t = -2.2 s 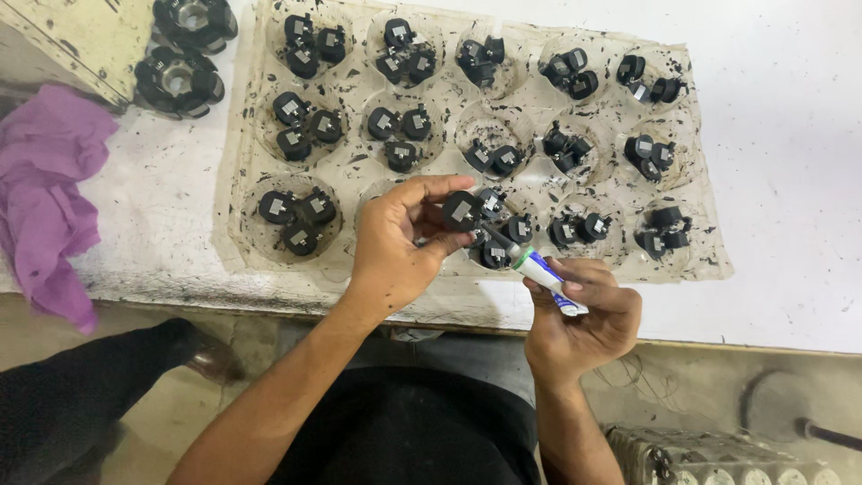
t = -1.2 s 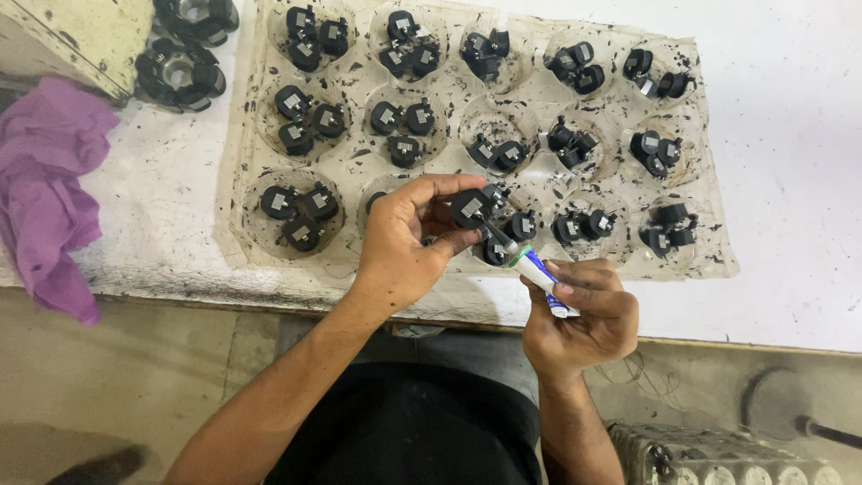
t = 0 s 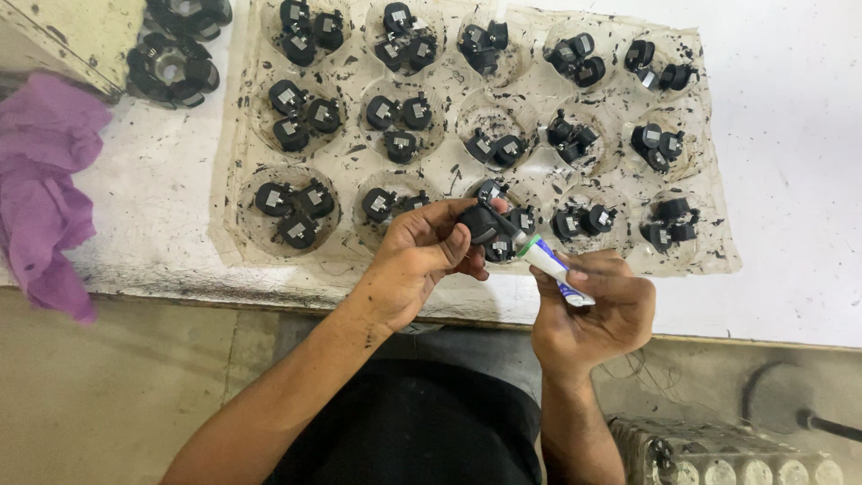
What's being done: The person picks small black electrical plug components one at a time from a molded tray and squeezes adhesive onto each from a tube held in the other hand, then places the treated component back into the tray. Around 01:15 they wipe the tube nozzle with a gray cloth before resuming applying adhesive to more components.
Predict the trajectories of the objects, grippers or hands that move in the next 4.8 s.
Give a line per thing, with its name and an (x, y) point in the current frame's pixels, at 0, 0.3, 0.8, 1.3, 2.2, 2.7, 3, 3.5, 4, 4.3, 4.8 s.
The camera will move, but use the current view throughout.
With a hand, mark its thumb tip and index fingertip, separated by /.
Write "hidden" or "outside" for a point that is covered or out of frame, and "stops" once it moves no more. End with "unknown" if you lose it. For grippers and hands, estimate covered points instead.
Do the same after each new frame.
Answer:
white and blue adhesive tube: (550, 263) (617, 265) (616, 275) (627, 279) (634, 267) (585, 282) (571, 274) (568, 275) (567, 276) (589, 271) (576, 276)
small black plug component: (478, 224) (473, 117) (488, 113) stops
small black plug component: (582, 135) (582, 135) (582, 135) (582, 135) (544, 184) (511, 205) (503, 205) (500, 213) (497, 212) (510, 227) (508, 237)
left hand: (470, 229)/(489, 211) (477, 140)/(477, 96) (469, 115)/(497, 100) (570, 120)/(563, 100) (545, 177)/(549, 167) (511, 234)/(518, 178) (499, 236)/(515, 179) (501, 244)/(516, 188) (499, 245)/(512, 187) (509, 251)/(518, 205) (502, 244)/(521, 220)
right hand: (537, 261)/(589, 280) (609, 268)/(657, 291) (605, 276)/(653, 300) (618, 280)/(659, 303) (636, 280)/(671, 285) (572, 283)/(623, 311) (561, 273)/(611, 300) (563, 271)/(610, 300) (564, 272)/(609, 304) (580, 270)/(633, 298) (566, 269)/(616, 305)

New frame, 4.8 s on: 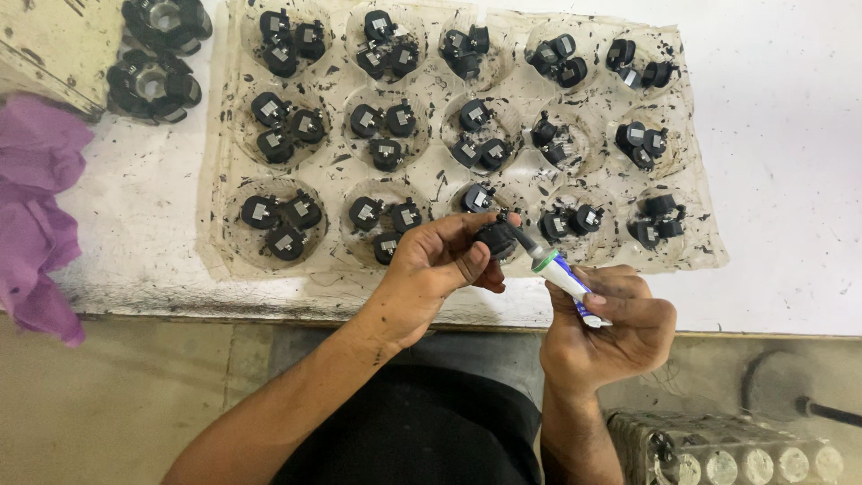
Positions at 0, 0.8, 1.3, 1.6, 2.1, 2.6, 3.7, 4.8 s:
white and blue adhesive tube: (563, 276) (676, 321) (650, 306) (588, 273) (448, 276) (417, 287) (192, 252) (267, 299)
gray cloth: hidden hidden hidden outside outside outside (78, 237) (77, 283)
small black plug component: (494, 240) (569, 143) (587, 142) (570, 139) stops
left hand: (488, 247)/(507, 222) (569, 166)/(566, 133) (600, 159)/(568, 133) (326, 116)/(320, 89) outside outside (125, 258)/(124, 230) (182, 286)/(155, 250)
right hand: (553, 270)/(604, 305) (676, 332)/(727, 356) (649, 314)/(703, 340) (583, 275)/(637, 291) (448, 288)/(494, 286) (416, 295)/(461, 286) (197, 260)/(181, 233) (288, 323)/(275, 322)

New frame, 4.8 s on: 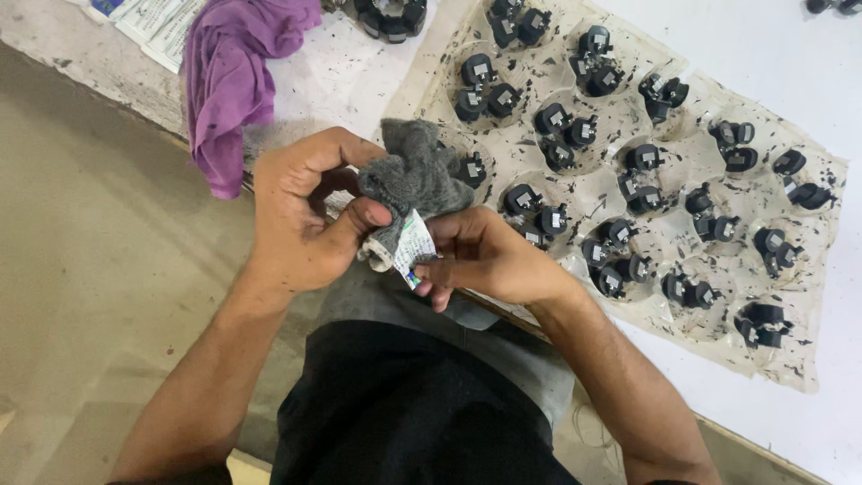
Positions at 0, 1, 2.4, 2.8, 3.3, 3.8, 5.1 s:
white and blue adhesive tube: (412, 247) (431, 248) (436, 276) (437, 276) (445, 285) (446, 288) (480, 294)
gray cloth: (411, 178) (416, 190) (418, 208) (419, 213) (444, 226) (447, 229) (461, 225)
left hand: (395, 208)/(376, 165) (398, 218)/(392, 185) (405, 240)/(406, 199) (403, 236)/(402, 207) (418, 261)/(417, 223) (420, 257)/(423, 228) (425, 224)/(432, 217)
right hand: (423, 276)/(408, 270) (421, 268)/(412, 281) (452, 320)/(419, 303) (452, 315)/(428, 309) (441, 317)/(429, 322) (437, 321)/(426, 320) (504, 361)/(503, 265)

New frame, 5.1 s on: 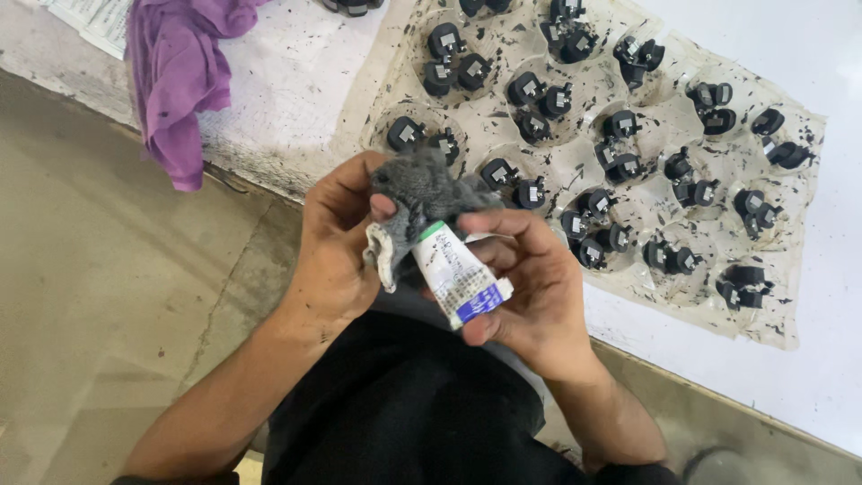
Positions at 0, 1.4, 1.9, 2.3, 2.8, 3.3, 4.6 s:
white and blue adhesive tube: (453, 269) (441, 222) (476, 211) (516, 230) (680, 321) (727, 355) (687, 288)
gray cloth: (420, 195) (370, 179) hidden hidden hidden hidden hidden
small black plug component: (677, 166) (677, 166) (677, 166) (677, 166) (677, 166) hidden (620, 197)
left hand: (393, 201)/(402, 194) (352, 184)/(346, 181) unknown
right hand: (478, 335)/(476, 238) (433, 235)/(458, 207) (475, 229)/(487, 198) (514, 250)/(526, 221) (684, 341)/(692, 314) (736, 376)/(734, 355) (670, 302)/(722, 303)

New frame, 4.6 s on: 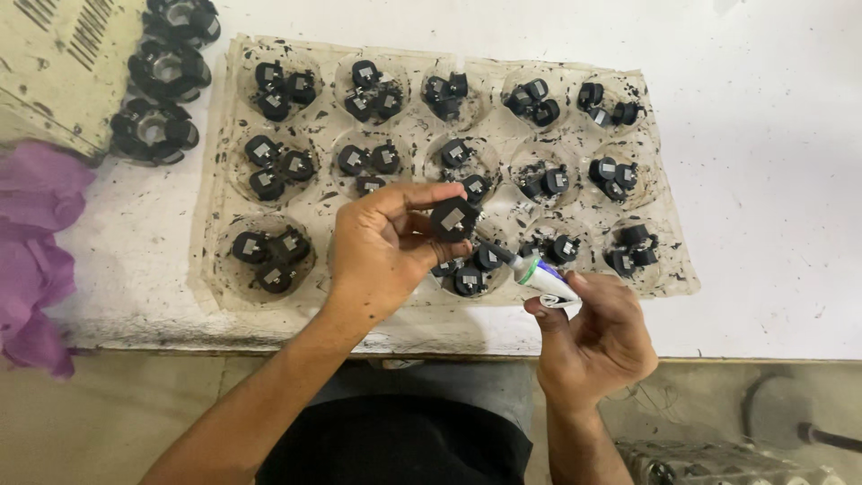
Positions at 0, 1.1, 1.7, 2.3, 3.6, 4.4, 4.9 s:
white and blue adhesive tube: (544, 279) (520, 274) (516, 275) (528, 278) (671, 297) (693, 298) (665, 284)
small black plug component: (454, 220) (457, 222) (451, 222) (474, 252) (536, 151) hidden hidden
small black plug component: (532, 186) (532, 186) (532, 186) (532, 186) (532, 186) (545, 188) (554, 190)
left hand: (461, 243)/(458, 193) (458, 253)/(462, 198) (460, 253)/(457, 199) (462, 264)/(473, 237) (519, 159)/(534, 138) (530, 189)/(516, 162) (535, 185)/(531, 183)
right hand: (537, 297)/(576, 281) (518, 274)/(548, 282) (512, 275)/(543, 281) (521, 279)/(559, 285) (665, 316)/(702, 308) (709, 315)/(714, 298) (687, 308)/(666, 289)

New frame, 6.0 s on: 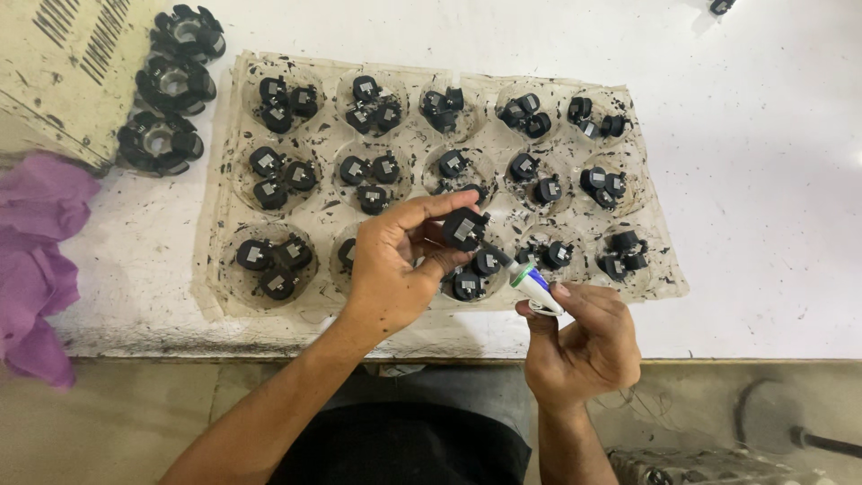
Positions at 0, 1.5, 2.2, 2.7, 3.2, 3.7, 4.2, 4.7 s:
white and blue adhesive tube: (533, 286) (562, 292) (551, 295) (705, 316) (718, 338) (692, 321) (666, 319) (661, 320)
small black plug component: (463, 229) (491, 253) (490, 258) (554, 257) (548, 289) stops
left hand: (463, 254)/(474, 199) (487, 270)/(497, 230) (477, 266)/(498, 244) (542, 275)/(562, 242) (528, 288)/(544, 280) (458, 189)/(457, 165) (421, 242)/(452, 228) (431, 252)/(461, 231)
right hand: (532, 291)/(562, 287) (553, 298)/(592, 299) (550, 296)/(582, 296) (708, 333)/(722, 328) (730, 356)/(726, 344) (708, 342)/(700, 322) (685, 335)/(678, 318) (679, 337)/(671, 318)

